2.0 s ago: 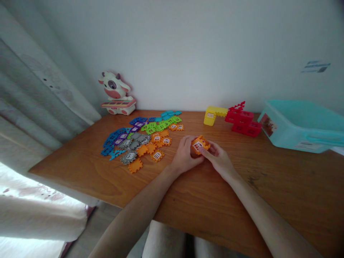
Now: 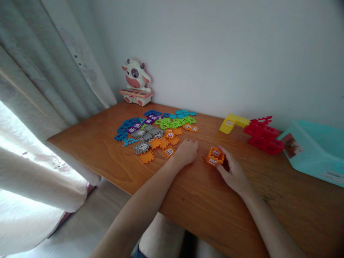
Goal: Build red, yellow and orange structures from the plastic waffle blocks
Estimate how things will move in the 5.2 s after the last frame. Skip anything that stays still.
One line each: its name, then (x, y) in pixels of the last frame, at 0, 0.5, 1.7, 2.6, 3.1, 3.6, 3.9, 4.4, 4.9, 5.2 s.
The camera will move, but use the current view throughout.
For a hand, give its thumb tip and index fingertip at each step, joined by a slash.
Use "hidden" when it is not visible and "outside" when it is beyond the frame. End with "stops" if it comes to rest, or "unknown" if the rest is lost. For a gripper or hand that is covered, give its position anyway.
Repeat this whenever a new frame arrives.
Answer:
orange waffle block box structure: (216, 156) (215, 159) (215, 164) stops
orange waffle tile with window: (192, 142) (202, 143) (238, 149) (224, 152) (222, 151) (222, 157) (220, 158) (219, 159) stops
left hand: (196, 149)/(197, 148) (202, 139)/(203, 140) (215, 179)/(217, 154) (217, 156)/(215, 150) (219, 153)/(216, 151) (215, 158)/(212, 156) (215, 159)/(211, 158) (214, 166)/(211, 162) (213, 166)/(209, 165) (214, 166)/(209, 164)
right hand: (216, 162)/(217, 146) (226, 154)/(223, 146) (240, 149)/(242, 145) (230, 151)/(227, 147) (226, 152)/(225, 146) (224, 161)/(222, 163) (223, 161)/(223, 165) (225, 162)/(221, 163) (223, 164)/(221, 165) (220, 165)/(219, 165)

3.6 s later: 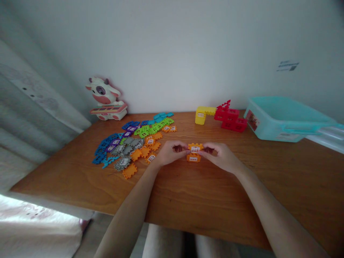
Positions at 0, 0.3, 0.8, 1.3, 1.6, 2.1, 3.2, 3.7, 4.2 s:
orange waffle block box structure: (194, 156) (194, 156) (194, 157) (194, 158) (194, 157) (194, 157) (193, 148) (189, 149) (190, 151)
orange waffle tile with window: (196, 148) (195, 150) (194, 151) (194, 153) (194, 152) (194, 152) (195, 146) (189, 147) (185, 144)
orange waffle tile with window: (150, 141) (150, 141) (150, 141) (150, 141) (150, 141) (150, 141) hidden hidden (171, 130)
left hand: (191, 151)/(189, 150) (191, 152)/(189, 152) (191, 159)/(189, 155) (191, 159)/(188, 159) (192, 158)/(188, 158) (192, 159)/(189, 159) (163, 142)/(157, 137) (159, 143)/(161, 139) (171, 129)/(167, 128)
right hand: (198, 151)/(198, 153) (197, 152)/(199, 155) (199, 153)/(197, 154) (198, 155)/(197, 156) (196, 156)/(197, 157) (196, 157)/(198, 157) (196, 152)/(197, 147) (193, 156)/(194, 144) (202, 144)/(201, 138)

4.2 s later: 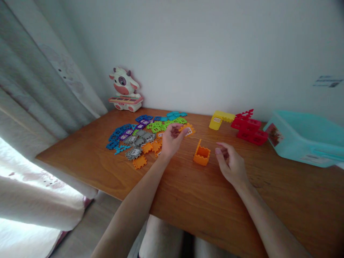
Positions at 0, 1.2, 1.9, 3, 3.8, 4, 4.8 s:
orange waffle block box structure: (202, 155) (198, 154) (204, 155) (202, 154) (202, 154) (203, 153) (206, 148)
orange waffle tile with window: (198, 147) (201, 146) (204, 144) (203, 145) (203, 144) (204, 144) (206, 140)
orange waffle tile with window: (187, 130) (223, 139) (206, 151) (204, 154) (204, 154) (205, 153) (207, 149)
left hand: (187, 129)/(183, 127) (197, 149)/(197, 144) (204, 159)/(197, 152) (202, 158)/(192, 160) (202, 157)/(190, 159) (201, 157)/(192, 159) (203, 150)/(196, 144)
right hand: (217, 150)/(216, 144) (223, 144)/(220, 145) (209, 156)/(208, 152) (208, 157)/(205, 154) (205, 158)/(209, 163) (205, 158)/(211, 162) (207, 155)/(211, 158)

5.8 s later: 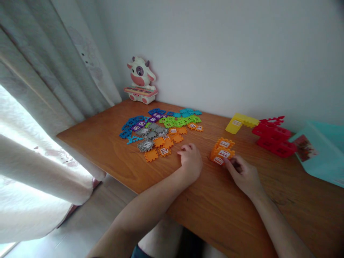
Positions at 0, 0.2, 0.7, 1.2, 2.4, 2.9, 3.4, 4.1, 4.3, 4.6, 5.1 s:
orange waffle block box structure: (222, 153) (222, 152) (222, 153) (222, 153) (234, 155) (225, 155) (227, 156) (227, 160) (227, 160) (228, 161) (225, 163)
orange waffle tile with window: (225, 144) (224, 144) (226, 144) (224, 145) (230, 145) (221, 146) hidden hidden hidden hidden (220, 154)
orange waffle tile with window: (225, 153) (224, 154) (224, 153) (224, 155) (245, 151) (234, 154) hidden hidden hidden hidden (235, 155)
plain orange waffle tile: (168, 143) (168, 143) hidden hidden (232, 157) (251, 148) (238, 151) (236, 154) (237, 154) (239, 155) (228, 163)
plain orange waffle tile: (177, 138) (177, 138) (179, 139) (183, 137) (189, 142) stops
left hand: (193, 154)/(191, 148) (188, 152)/(187, 143) (193, 147)/(194, 145) (193, 144)/(190, 142) (232, 156)/(223, 159) (227, 172)/(222, 144) (229, 168)/(222, 138) (239, 177)/(232, 151) (237, 176)/(231, 150) (235, 178)/(230, 149) (225, 172)/(225, 153)
right hand: (223, 160)/(228, 166) (224, 160)/(229, 167) (223, 160)/(228, 167) (226, 161)/(229, 167) (232, 161)/(234, 159) (251, 151)/(256, 147) (243, 153)/(240, 151) (241, 156)/(238, 154) (242, 155)/(239, 155) (244, 156)/(242, 155) (235, 165)/(233, 161)

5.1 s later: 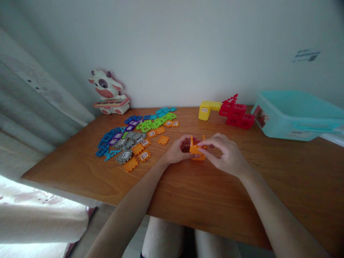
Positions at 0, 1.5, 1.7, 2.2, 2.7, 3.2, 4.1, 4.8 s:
right hand: (201, 149)/(199, 146) (204, 149)/(202, 148) stops

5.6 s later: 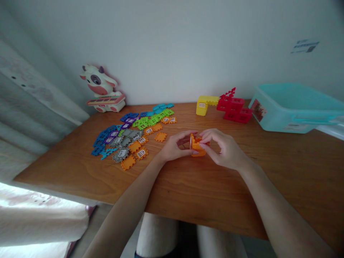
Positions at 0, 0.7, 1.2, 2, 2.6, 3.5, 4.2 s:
left hand: (196, 155)/(197, 133) (197, 151)/(198, 134) (196, 148)/(199, 133) (197, 152)/(199, 134) (195, 150)/(197, 133) (195, 152)/(195, 131) (195, 153)/(196, 138)
right hand: (202, 146)/(202, 145) (200, 145)/(198, 144) (200, 145)/(200, 144) (199, 149)/(199, 134) (200, 148)/(197, 133) (199, 150)/(194, 136) (199, 151)/(194, 139)

